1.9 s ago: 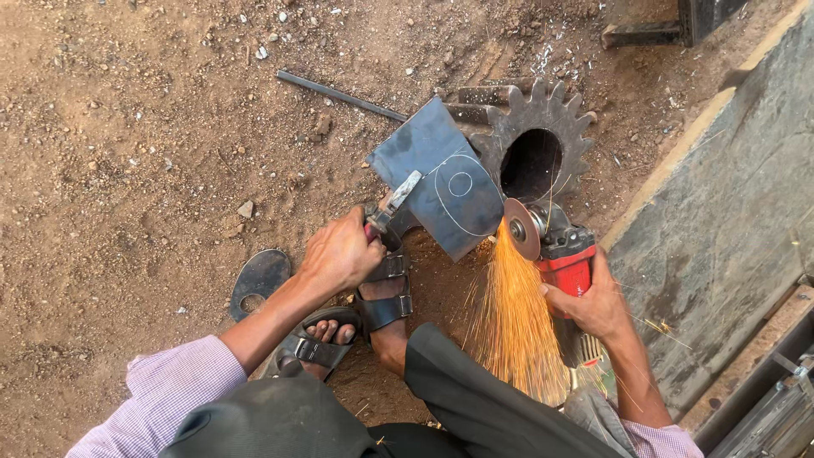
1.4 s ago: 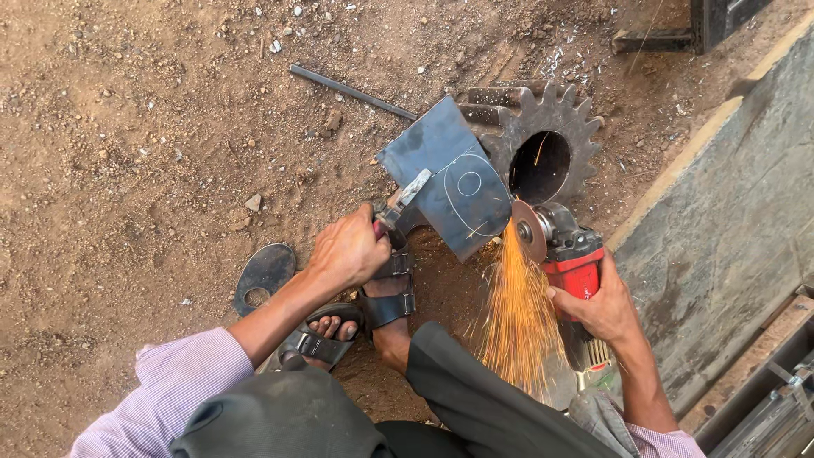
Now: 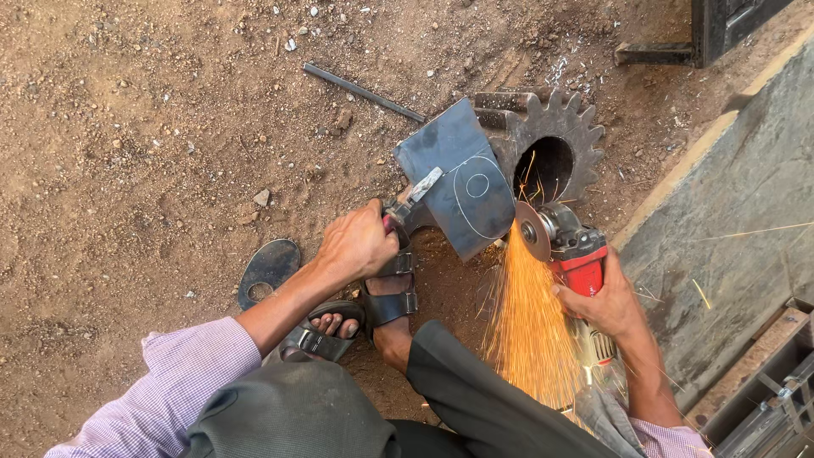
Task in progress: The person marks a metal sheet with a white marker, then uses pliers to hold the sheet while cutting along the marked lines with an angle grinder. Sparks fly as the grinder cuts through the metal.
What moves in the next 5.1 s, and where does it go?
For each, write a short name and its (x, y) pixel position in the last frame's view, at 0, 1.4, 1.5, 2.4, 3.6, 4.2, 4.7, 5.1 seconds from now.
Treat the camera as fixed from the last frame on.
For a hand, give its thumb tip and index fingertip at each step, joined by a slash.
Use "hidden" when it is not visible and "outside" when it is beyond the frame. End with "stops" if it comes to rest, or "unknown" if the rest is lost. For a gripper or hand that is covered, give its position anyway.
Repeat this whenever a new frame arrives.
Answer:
red angle grinder: (579, 268) (579, 264) (578, 263) (580, 264) (576, 289) (577, 284) (572, 282) (563, 277)
red-handled pliers: (404, 206) (405, 204) (405, 204) (405, 205) (404, 215) (412, 213) (407, 181) (393, 184)
left hand: (389, 226)/(374, 222) (389, 224)/(374, 222) (389, 223)/(374, 222) (392, 227)/(375, 221) (399, 236)/(383, 232) (404, 230)/(391, 227) (384, 208)/(370, 197) (367, 213)/(353, 207)
right hand: (558, 288)/(589, 249) (560, 282)/(593, 236) (558, 282)/(593, 234) (562, 285)/(592, 240) (553, 305)/(586, 270) (555, 299)/(592, 259) (553, 300)/(577, 262) (545, 295)/(567, 256)

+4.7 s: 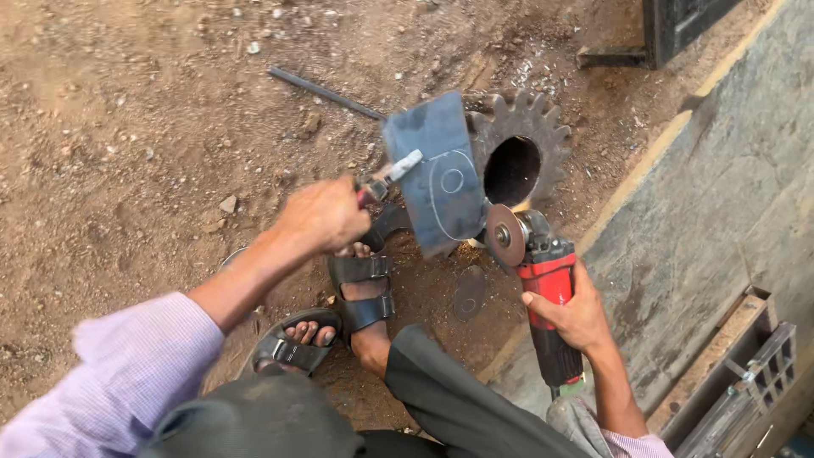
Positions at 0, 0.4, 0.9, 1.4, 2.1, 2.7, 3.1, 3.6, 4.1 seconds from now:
red angle grinder: (544, 279) (535, 274) (530, 271) (530, 267) (535, 263) stops
red-handled pliers: (379, 184) (365, 188) (360, 189) (362, 188) (370, 187) stops
marked metal sheet: (434, 172) (422, 174) (416, 175) (419, 173) (424, 173) stops
left hand: (356, 212)/(342, 201) (339, 217)/(325, 212) (338, 220)/(321, 212) (338, 219)/(322, 213) (352, 214)/(333, 211) (353, 216)/(336, 212) stops
right hand: (527, 297)/(548, 259) (519, 292)/(539, 254) (513, 291)/(532, 255) (510, 287)/(534, 244) (518, 283)/(538, 242) (518, 281)/(543, 242) stops

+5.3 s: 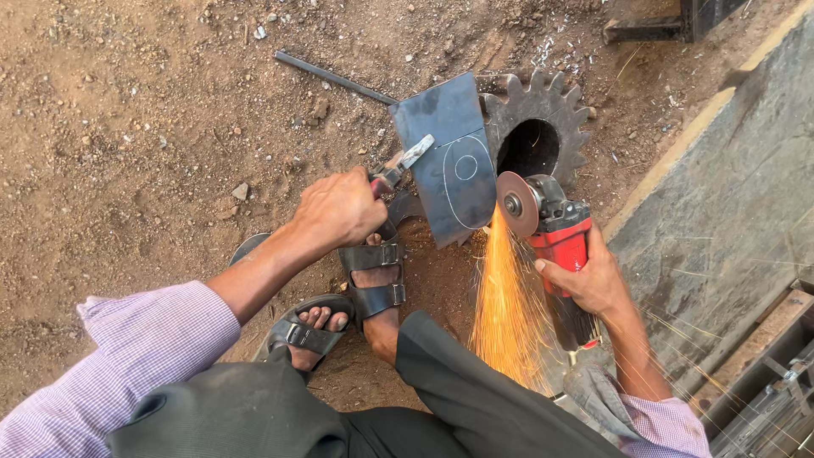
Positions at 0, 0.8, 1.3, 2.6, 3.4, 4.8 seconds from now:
red angle grinder: (561, 247) (561, 244) (560, 236) (562, 243) (569, 242) (580, 231)
left hand: (372, 202)/(355, 197) (374, 200)/(358, 196) (375, 201)/(358, 194) (375, 201)/(357, 195) (380, 194)/(364, 195) (384, 196)/(372, 193)
right hand: (540, 264)/(566, 223) (541, 261)/(571, 224) (538, 254)/(571, 213) (542, 265)/(572, 224) (547, 265)/(579, 218) (559, 257)/(590, 206)

